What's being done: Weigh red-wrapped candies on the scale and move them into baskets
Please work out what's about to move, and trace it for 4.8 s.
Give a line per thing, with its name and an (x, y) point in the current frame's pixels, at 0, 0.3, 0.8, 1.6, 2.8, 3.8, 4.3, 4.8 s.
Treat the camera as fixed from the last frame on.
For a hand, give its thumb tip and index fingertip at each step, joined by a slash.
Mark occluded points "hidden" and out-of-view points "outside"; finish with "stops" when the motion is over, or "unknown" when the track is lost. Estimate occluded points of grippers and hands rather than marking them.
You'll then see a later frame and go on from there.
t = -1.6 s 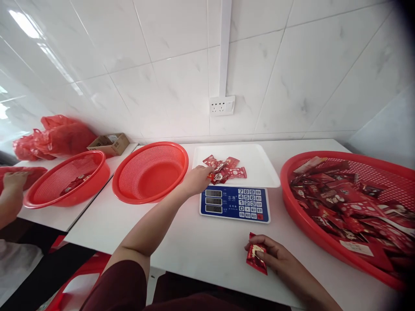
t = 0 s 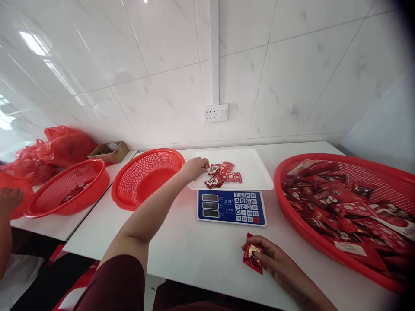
red candy packet with gold lettering: (254, 253) (252, 255) (253, 253) (253, 254) (231, 162) stops
dark red candy with white lettering: (206, 167) (184, 178) (146, 197) stops
bunch of red candy packets: (224, 175) (224, 175) (230, 173) (174, 146) (165, 182) stops
left hand: (205, 168)/(207, 165) (183, 162)/(179, 158) (240, 180)/(235, 166) (177, 150)/(176, 148) (181, 194)/(170, 180) (192, 204)/(189, 195) stops
right hand: (253, 248)/(247, 243) (251, 249)/(245, 245) (254, 248)/(248, 243) (253, 248)/(246, 243) (246, 194)/(250, 172) (302, 202)/(306, 204) (300, 194)/(293, 183) (292, 200)/(286, 182)

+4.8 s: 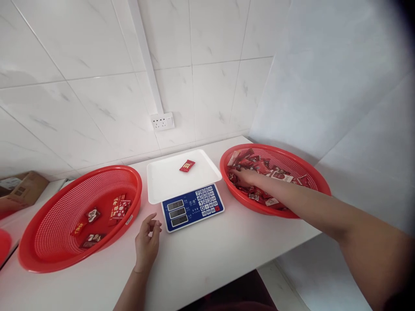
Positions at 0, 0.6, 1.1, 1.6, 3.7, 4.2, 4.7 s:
dark red candy with white lettering: hidden hidden (203, 163) (166, 187) stops
small orange-red candy: hidden hidden (212, 176) (180, 183) stops
left hand: (158, 222)/(156, 215) (160, 223)/(160, 219) (159, 223)/(160, 219) (157, 223)/(159, 219) (165, 227)/(166, 225) stops
right hand: (235, 184)/(229, 172) (243, 170)/(240, 167) (204, 170)/(203, 168) (188, 169)/(187, 164) (259, 170)/(255, 159) (253, 174)/(247, 166) unknown

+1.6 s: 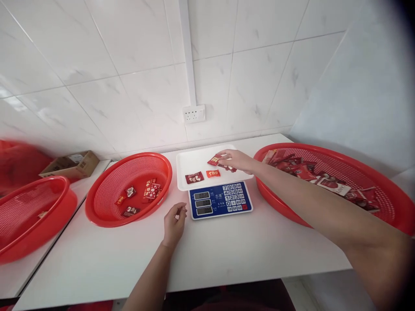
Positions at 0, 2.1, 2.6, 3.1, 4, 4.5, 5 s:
left hand: (184, 208)/(186, 205) (192, 212)/(192, 211) (190, 212)/(191, 210) (190, 212)/(190, 210) (190, 212)/(190, 210) (189, 211)/(189, 208) (193, 213)/(193, 211)
right hand: (218, 161)/(217, 156) (304, 173)/(298, 159) (294, 176)/(286, 167) unknown

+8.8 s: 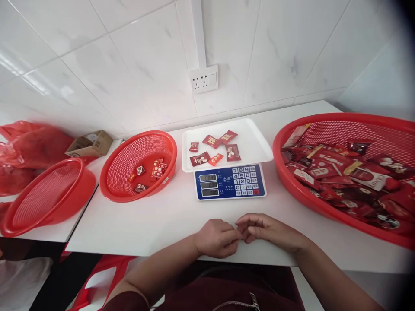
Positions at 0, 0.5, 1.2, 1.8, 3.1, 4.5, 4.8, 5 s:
red plastic basket: (139, 166) (139, 166) (139, 166) (139, 166) (137, 166) (116, 149) (116, 148) (106, 158)
red candy packet with gold label: (228, 136) (228, 136) (232, 134) (222, 143) stops
left hand: (234, 240)/(240, 240) (210, 182)/(207, 170) (244, 145)/(234, 132) (212, 149)/(208, 141) (163, 178)/(159, 167) (146, 170)/(142, 157) (132, 169)/(122, 157) (125, 178)/(112, 171)
right hand: (247, 229)/(236, 226) (246, 235)/(233, 225) (246, 244)/(233, 237) (246, 235)/(235, 229) (244, 224)/(233, 218) (249, 222)/(236, 214) stops

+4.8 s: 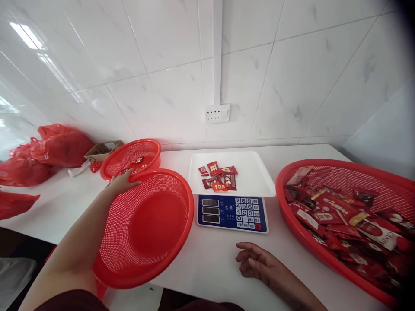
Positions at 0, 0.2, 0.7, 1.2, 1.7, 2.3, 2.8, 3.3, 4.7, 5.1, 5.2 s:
red plastic basket: (131, 159) (120, 166) (100, 184) (102, 182) (102, 183) (102, 183) (102, 183) (102, 183) hidden (53, 203) (53, 203)
red plastic basket: (144, 226) (144, 226) (144, 226) (144, 226) (144, 226) (144, 226) (140, 227) (133, 229) (135, 197) (141, 182) (141, 182)
small orange-red candy: (220, 187) (220, 187) (220, 187) (220, 187) (220, 187) (220, 187) (220, 187) (221, 185) (142, 206) stops
small red and white candy: (204, 171) (204, 171) (204, 171) (204, 171) (204, 171) (196, 169) (186, 198) (171, 241) (171, 241) hidden hidden
left hand: (141, 181)/(134, 168) (133, 188)/(123, 180) (130, 192)/(115, 196) (140, 183)/(131, 177) (187, 167)/(190, 163) (193, 172)/(196, 170) (176, 292)/(192, 240) (160, 304)/(179, 255) unknown
right hand: (248, 258)/(236, 246) (248, 257)/(236, 246) (248, 257)/(236, 247) (247, 260)/(236, 248) (247, 258)/(236, 247) (247, 258)/(236, 248) (225, 195)/(221, 189) (218, 186)/(215, 183) (161, 221)/(165, 203) (213, 178)/(212, 166) (219, 176)/(221, 165)

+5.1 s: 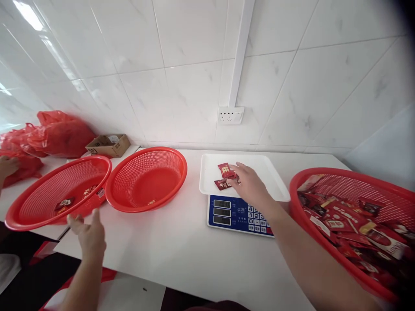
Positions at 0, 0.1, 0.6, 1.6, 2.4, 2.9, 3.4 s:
red candy packet with gold lettering: (224, 169) (224, 169) (224, 169) (224, 169) (227, 170) (222, 162) (182, 179)
dark red candy with white lettering: (223, 184) (223, 184) (223, 184) (223, 184) (228, 179) (218, 165) hidden
red candy packet with gold label: (233, 175) (237, 175) (241, 175) (177, 172) hidden hidden hidden
left hand: (106, 207)/(80, 204) (123, 205)/(107, 197) (170, 203)/(171, 199) (185, 177)/(180, 159) (223, 181)/(233, 170) (218, 167)/(220, 166) (216, 178)/(209, 158)
right hand: (228, 179)/(227, 167) (233, 177)/(234, 166) (241, 180)/(243, 173) (241, 219)/(236, 203) (272, 266)/(260, 256) (268, 263)/(257, 252) (325, 241)/(307, 226)

